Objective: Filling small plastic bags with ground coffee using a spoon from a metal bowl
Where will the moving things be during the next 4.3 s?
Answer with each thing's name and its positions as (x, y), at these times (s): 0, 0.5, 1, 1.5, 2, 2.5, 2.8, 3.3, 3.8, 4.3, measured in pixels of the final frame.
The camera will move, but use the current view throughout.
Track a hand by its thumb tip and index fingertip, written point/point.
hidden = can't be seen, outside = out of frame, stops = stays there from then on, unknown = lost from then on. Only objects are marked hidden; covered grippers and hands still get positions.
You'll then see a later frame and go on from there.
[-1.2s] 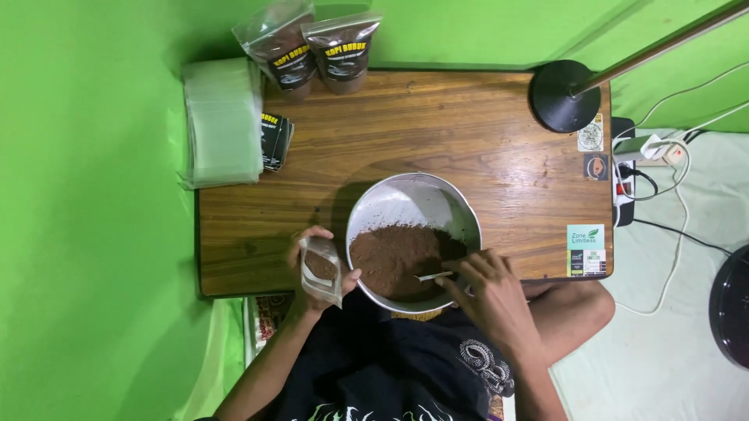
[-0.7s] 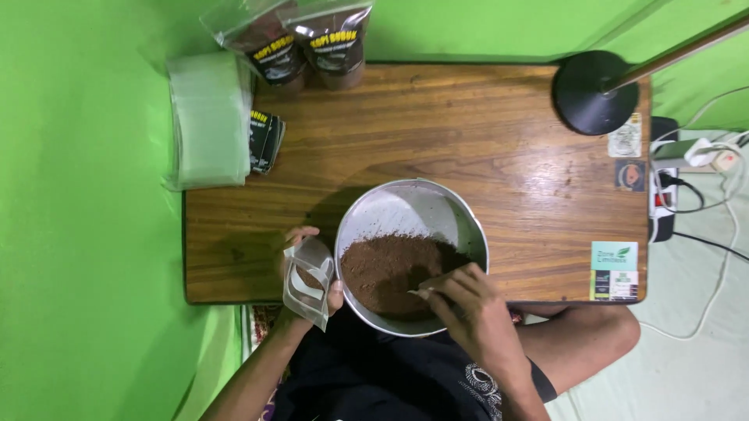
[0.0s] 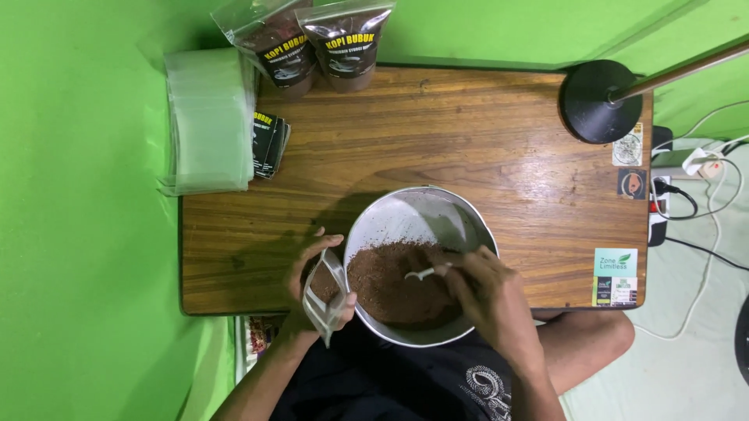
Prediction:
open clear plastic coffee pouch: (325, 292) (323, 295) (320, 291) (319, 295) (326, 303) (364, 311) (371, 310) (328, 302) (373, 306) (322, 282)
small white plastic spoon: (425, 272) (419, 295) (422, 282) (428, 291) (423, 294) (472, 300) (434, 320) (428, 299) (396, 319) (419, 303)
left hand: (358, 296)/(334, 244) (364, 307)/(330, 245) (366, 312)/(333, 246) (353, 331)/(324, 251) (354, 334)/(330, 259) (381, 328)/(356, 271) (396, 342)/(369, 269) (351, 328)/(323, 266) (382, 327)/(366, 265) (340, 304)/(311, 252)
right hand: (442, 276)/(439, 263) (430, 297)/(426, 280) (427, 279)/(429, 287) (450, 300)/(446, 286) (438, 301)/(439, 285) (503, 312)/(512, 296) (471, 343)/(472, 336) (442, 308)/(447, 291) (416, 332)/(416, 326) (429, 310)/(430, 292)

